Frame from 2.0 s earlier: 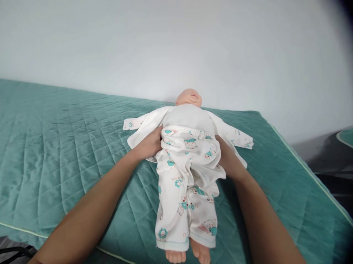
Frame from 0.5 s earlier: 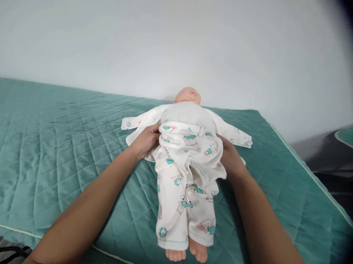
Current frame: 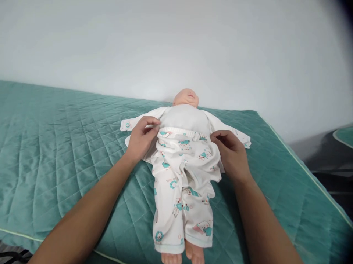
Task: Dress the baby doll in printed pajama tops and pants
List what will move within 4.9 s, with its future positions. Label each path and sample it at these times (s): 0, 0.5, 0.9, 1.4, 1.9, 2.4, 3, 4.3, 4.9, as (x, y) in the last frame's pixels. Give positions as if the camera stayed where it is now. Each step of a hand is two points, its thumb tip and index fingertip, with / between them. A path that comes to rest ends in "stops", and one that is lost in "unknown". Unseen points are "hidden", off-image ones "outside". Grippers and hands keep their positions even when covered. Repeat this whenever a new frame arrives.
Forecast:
baby doll: (185, 119) (185, 119) (185, 119) (185, 119) (185, 119) (185, 119) (185, 119) (185, 119) (186, 109)
printed pajama pants: (184, 183) (183, 187) (183, 185) (184, 174) (184, 177) (184, 178) (184, 176) stops
left hand: (159, 130)/(161, 125) (172, 138)/(166, 136) (171, 132)/(165, 135) (176, 113)/(169, 117) (168, 117)/(163, 120) (162, 125)/(161, 127) (161, 132)/(166, 131) (162, 129)/(161, 133) (165, 141)/(168, 131)
right hand: (211, 138)/(213, 137) (204, 146)/(210, 139) (200, 146)/(207, 146) (201, 120)/(204, 126) (211, 123)/(210, 127) (207, 141)/(210, 136) (207, 138)/(207, 138) (207, 139)/(208, 138) (204, 138)/(203, 137)

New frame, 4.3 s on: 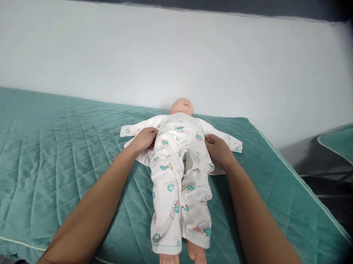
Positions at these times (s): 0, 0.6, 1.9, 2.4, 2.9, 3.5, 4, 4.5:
baby doll: (181, 117) (182, 116) (183, 110) (182, 114) stops
left hand: (160, 134)/(159, 138) (163, 145)/(166, 136) (169, 136)/(169, 133) (171, 142)/(173, 130) unknown

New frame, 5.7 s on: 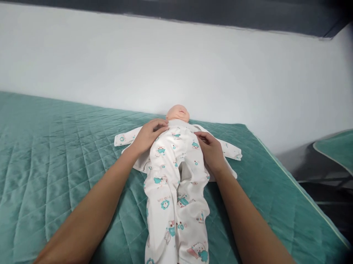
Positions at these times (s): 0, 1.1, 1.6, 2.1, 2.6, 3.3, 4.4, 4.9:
printed pajama pants: (177, 187) (177, 181) (176, 186) (170, 194) (167, 191) (172, 189) (172, 197) (172, 199)
left hand: (169, 127)/(170, 128) (169, 121)/(166, 121) (157, 138)/(163, 130) (146, 252)/(153, 233) outside outside outside outside
right hand: (195, 137)/(193, 134) (190, 125)/(192, 129) (198, 178)/(196, 165) outside (169, 259)/(162, 256) outside/(200, 253) outside outside

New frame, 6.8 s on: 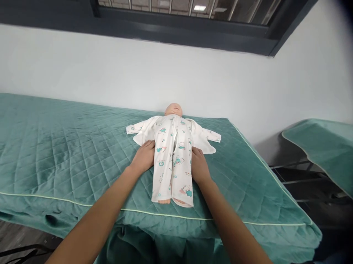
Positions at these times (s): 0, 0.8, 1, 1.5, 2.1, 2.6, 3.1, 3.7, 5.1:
printed pajama top: (197, 133) (197, 133) (197, 133) (197, 133) (197, 137) (195, 131) (185, 132) (181, 129) (180, 133)
left hand: (158, 153)/(160, 151) (162, 153)/(166, 147) (162, 151)/(162, 150) (154, 157)/(160, 157) (142, 142)/(140, 137) (144, 142)/(136, 139) (141, 137)/(139, 140) (164, 115)/(164, 119) (177, 113)/(179, 113)
right hand: (185, 156)/(182, 151) (183, 155)/(181, 153) (181, 158)/(179, 155) (185, 158)/(182, 161) (207, 148)/(210, 145) (199, 134)/(200, 135) (191, 128)/(191, 134) (182, 117)/(183, 122) (181, 115)/(178, 114)

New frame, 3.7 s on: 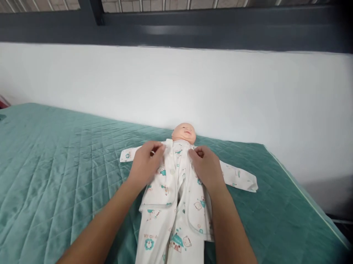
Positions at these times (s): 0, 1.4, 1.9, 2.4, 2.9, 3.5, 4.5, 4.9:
printed pajama top: (188, 172) (186, 173) (186, 174) (184, 173) (184, 173) (184, 175) (183, 175) (178, 176)
left hand: (163, 148)/(165, 152) (185, 142)/(188, 143) (187, 144)/(190, 139) (184, 147)/(191, 137) (181, 148)/(191, 144) (179, 146)/(186, 143) (178, 150)/(181, 152) (177, 161)/(178, 162)
right hand: (192, 150)/(194, 156) (190, 147)/(186, 143) (186, 150)/(186, 145) (185, 150)/(187, 147) (186, 152)/(188, 147) (189, 151)/(186, 149) (190, 155)/(188, 151) (183, 167)/(186, 170)

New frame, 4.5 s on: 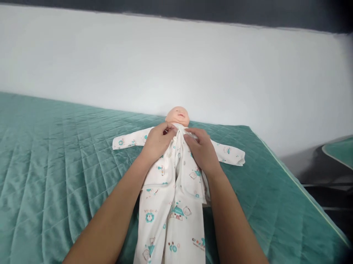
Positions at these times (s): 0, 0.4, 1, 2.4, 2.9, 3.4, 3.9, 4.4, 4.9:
printed pajama top: (181, 154) (177, 154) (178, 155) (174, 157) (175, 156) (176, 156) stops
left hand: (176, 131)/(178, 133) (175, 141)/(176, 143) (182, 140)/(183, 144) (175, 145)/(176, 140) (174, 149)/(177, 141) (178, 145)/(178, 141) (177, 146)/(176, 151) (180, 163)/(175, 166) (180, 158)/(175, 161)
right hand: (187, 135)/(185, 132) (181, 146)/(184, 149) (186, 140)/(184, 142) (176, 151)/(177, 143) (182, 145)/(181, 143) (184, 146)/(182, 146) (179, 152)/(186, 160) (184, 168)/(188, 173) (179, 158)/(183, 163)

